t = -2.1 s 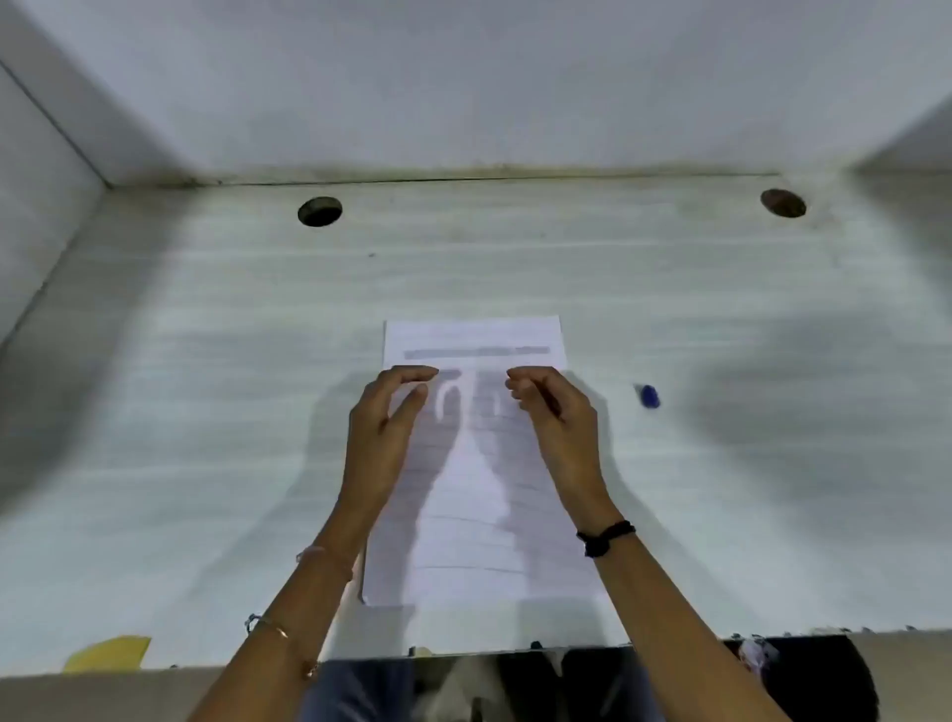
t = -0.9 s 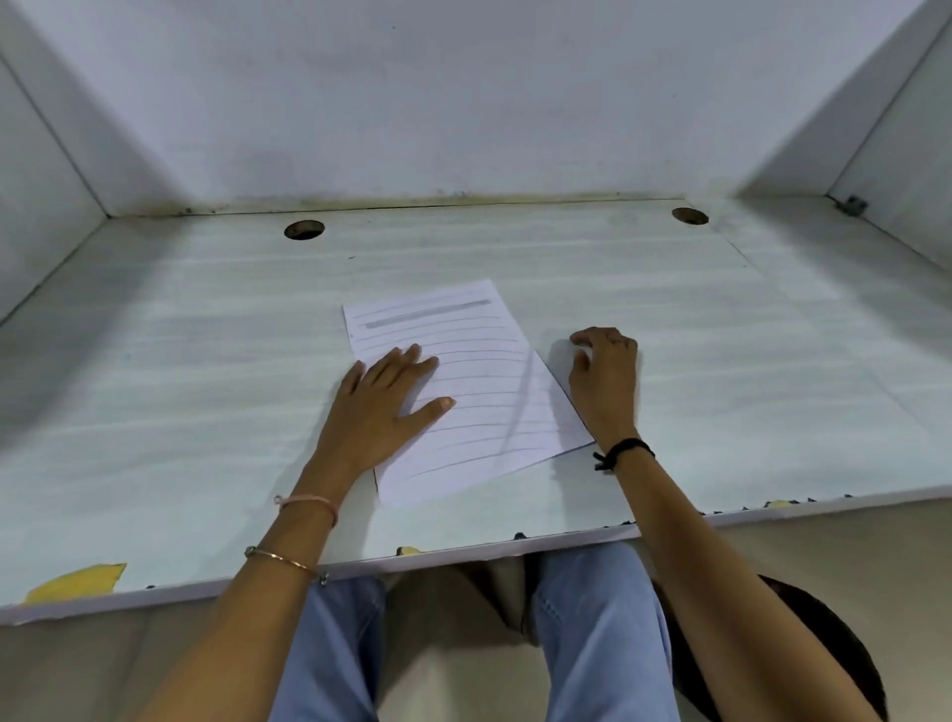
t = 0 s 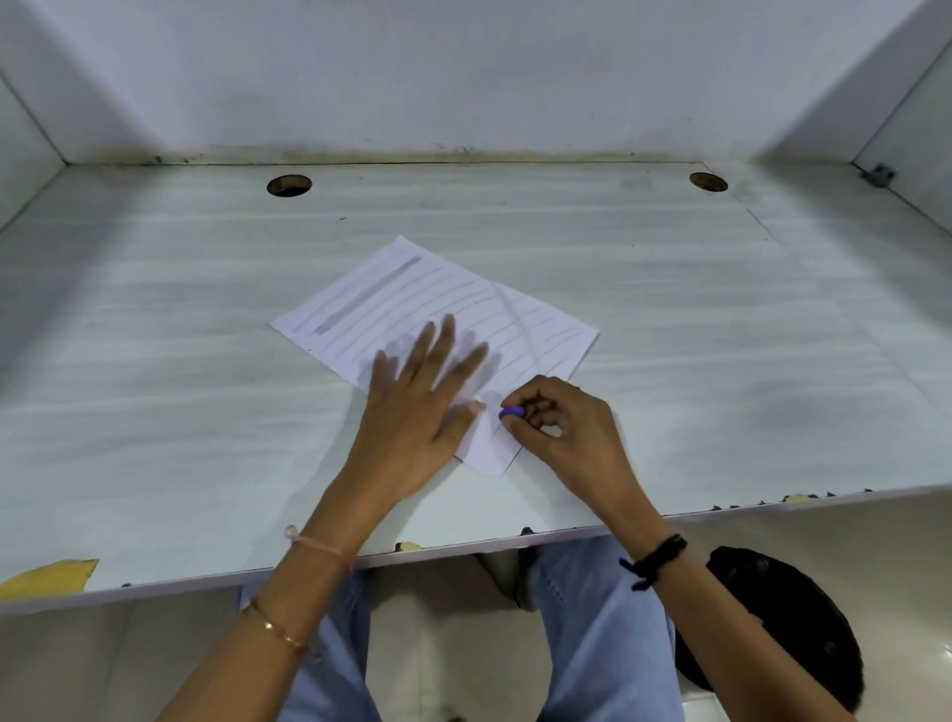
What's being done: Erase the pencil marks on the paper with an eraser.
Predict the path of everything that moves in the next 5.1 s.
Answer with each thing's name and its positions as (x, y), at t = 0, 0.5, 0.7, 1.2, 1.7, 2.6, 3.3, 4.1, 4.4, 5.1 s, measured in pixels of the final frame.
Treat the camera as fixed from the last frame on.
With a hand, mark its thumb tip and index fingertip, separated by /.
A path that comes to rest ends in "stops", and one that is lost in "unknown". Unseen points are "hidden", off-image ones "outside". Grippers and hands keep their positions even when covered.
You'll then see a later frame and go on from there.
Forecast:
white paper with pencil lines: (442, 342) (432, 344) (430, 342) (430, 344) (430, 346) (433, 345) (434, 348) (433, 348) (427, 359) (424, 360)
small purple eraser: (512, 412) (508, 414) (497, 436) (496, 441) (491, 456) (506, 422) (530, 386) (543, 378) (545, 389) (564, 357)
left hand: (480, 398)/(477, 336) (487, 463)/(488, 375) (489, 464)/(488, 376) (489, 467)/(487, 374) (490, 470)/(489, 375) (489, 470)/(489, 376) (488, 471)/(490, 378) (489, 470)/(490, 377) (490, 429)/(494, 384) (539, 435)/(528, 350)
right hand: (510, 420)/(510, 414) (508, 427)/(498, 414) (500, 442)/(491, 432) (498, 449)/(489, 438) (495, 465)/(486, 456) (506, 432)/(499, 426) (529, 394)/(522, 390) (541, 388)/(535, 384) (552, 398)/(543, 390) (565, 368)/(558, 361)

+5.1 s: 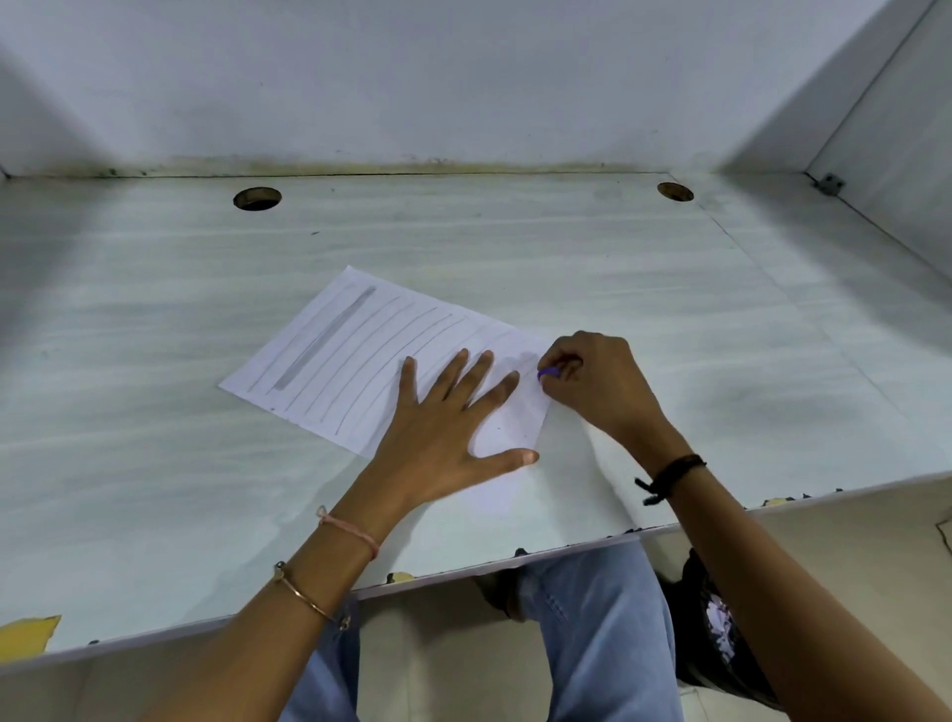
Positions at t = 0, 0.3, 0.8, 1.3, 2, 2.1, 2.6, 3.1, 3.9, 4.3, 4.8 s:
small purple eraser: (549, 372) (558, 364) (565, 356) (525, 406) (566, 349) (564, 353) (500, 420) (475, 449) (496, 420) (497, 409) (476, 496)
left hand: (527, 453)/(513, 366) (526, 452)/(511, 366) (527, 451)/(509, 366) (528, 452)/(511, 364) (521, 446)/(508, 364) (507, 415)/(504, 364) (454, 462)/(472, 403) (441, 443)/(469, 393) stops
right hand: (550, 383)/(542, 376) (562, 371)/(555, 366) (563, 366)/(557, 363) (530, 408)/(527, 403) (566, 355)/(567, 354) (563, 358)/(562, 357) (497, 426)/(496, 422) (476, 460)/(471, 455) (497, 431)/(492, 425) (499, 421)/(492, 413) (483, 507)/(474, 499)

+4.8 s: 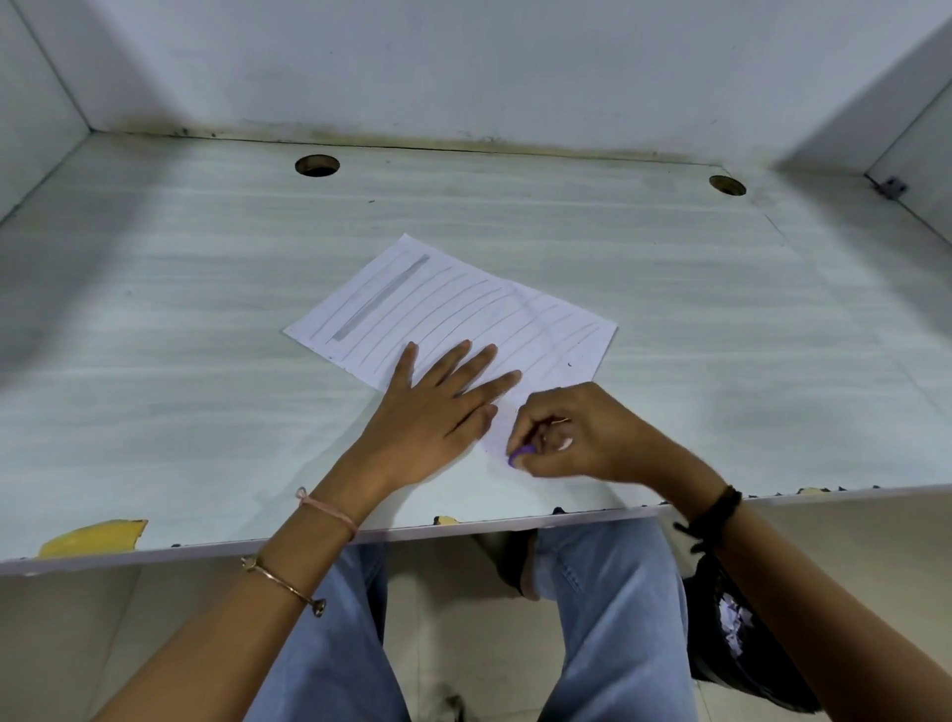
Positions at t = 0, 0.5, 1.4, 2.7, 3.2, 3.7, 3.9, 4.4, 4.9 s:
small purple eraser: (521, 454) (547, 386) (520, 452) (548, 389) (527, 412) (568, 368) (568, 367) (594, 359) (565, 376)
left hand: (489, 404)/(514, 362) (489, 404)/(516, 364) (491, 403)/(516, 364) (550, 445)/(535, 346) (551, 444)/(536, 346) (551, 445)/(536, 346) (550, 444)/(535, 345) (548, 424)/(535, 348) (569, 406)/(558, 332)
right hand: (526, 465)/(518, 457) (551, 395)/(542, 388) (524, 463)/(517, 456) (552, 401)/(544, 393) (536, 424)/(527, 419) (566, 380)/(560, 376) (567, 375)/(561, 371) (596, 368)/(590, 364) (573, 387)/(566, 384)

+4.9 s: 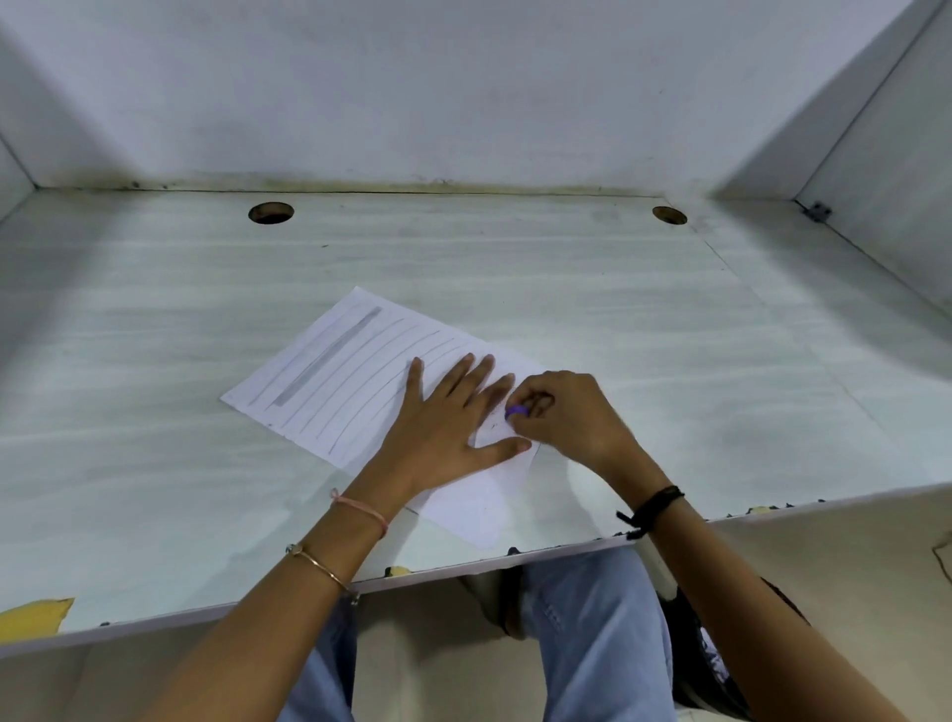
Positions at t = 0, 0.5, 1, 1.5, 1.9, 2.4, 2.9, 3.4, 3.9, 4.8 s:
small purple eraser: (516, 411) (561, 370) (560, 365) (546, 362) (562, 366) (492, 419) (433, 483) (464, 432) (435, 479) (438, 462)
left hand: (520, 441)/(509, 367) (520, 439)/(512, 367) (520, 438)/(511, 367) (519, 437)/(510, 366) (515, 424)/(510, 366) (427, 413)/(457, 394) (431, 433)/(448, 386) stops
right hand: (525, 421)/(518, 418) (559, 380)/(554, 378) (558, 375)/(553, 375) (542, 371)/(540, 371) (563, 370)/(560, 370) (493, 429)/(484, 423) (430, 494)/(428, 491) (459, 442)/(457, 438) (437, 492)/(433, 488) (437, 475)/(435, 472)

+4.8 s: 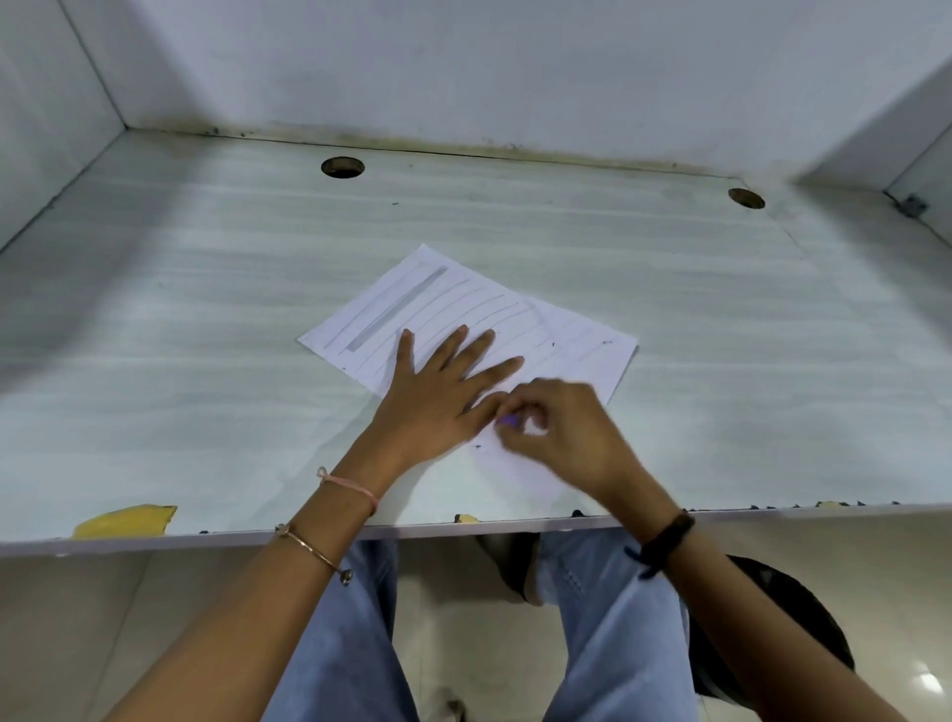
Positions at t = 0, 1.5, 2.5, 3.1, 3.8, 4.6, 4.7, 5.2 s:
small purple eraser: (509, 421) (522, 420) (517, 424) (538, 402) (584, 362) (620, 354) (601, 357) (572, 379)
left hand: (505, 394)/(519, 348) (504, 398)/(523, 351) (508, 398)/(524, 353) (509, 396)/(523, 351) (510, 395)/(525, 352) (575, 423)/(570, 341) stops
right hand: (507, 434)/(506, 431) (522, 432)/(520, 430) (517, 437)/(516, 436) (529, 410)/(531, 409) (580, 369)/(582, 371) (618, 364)/(617, 361) (599, 369)/(596, 367) (575, 387)/(573, 386)

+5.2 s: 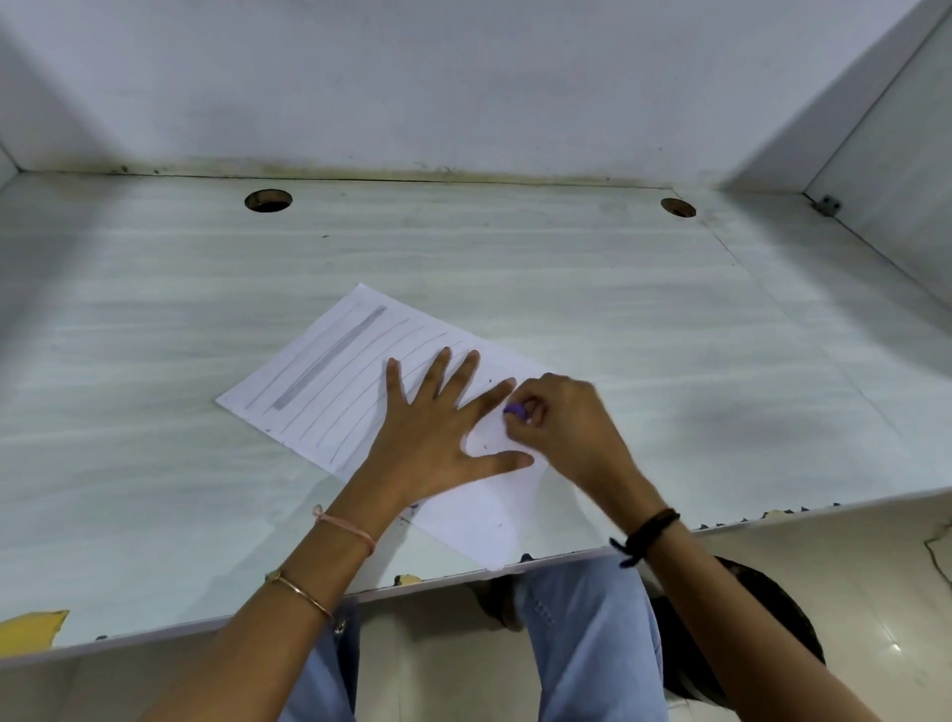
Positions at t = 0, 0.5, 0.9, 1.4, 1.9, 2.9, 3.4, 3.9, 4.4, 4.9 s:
small purple eraser: (515, 411) (569, 378) (575, 369) (507, 404) (521, 403) (449, 443) (413, 486) (420, 474) (429, 454) (449, 426)
left hand: (522, 455)/(510, 371) (518, 453)/(508, 368) (519, 454)/(508, 368) (519, 453)/(506, 370) (520, 455)/(508, 369) (394, 441)/(418, 407) (412, 430)/(429, 381) (413, 432)/(428, 377) (415, 428)/(429, 378) (416, 424)/(428, 377)
right hand: (518, 419)/(516, 419) (567, 387)/(564, 388) (576, 377)/(576, 378) (502, 410)/(510, 413) (516, 411)/(523, 412) (451, 455)/(440, 447) (412, 496)/(407, 489) (416, 480)/(416, 474) (419, 463)/(422, 460) (441, 431)/(444, 430)

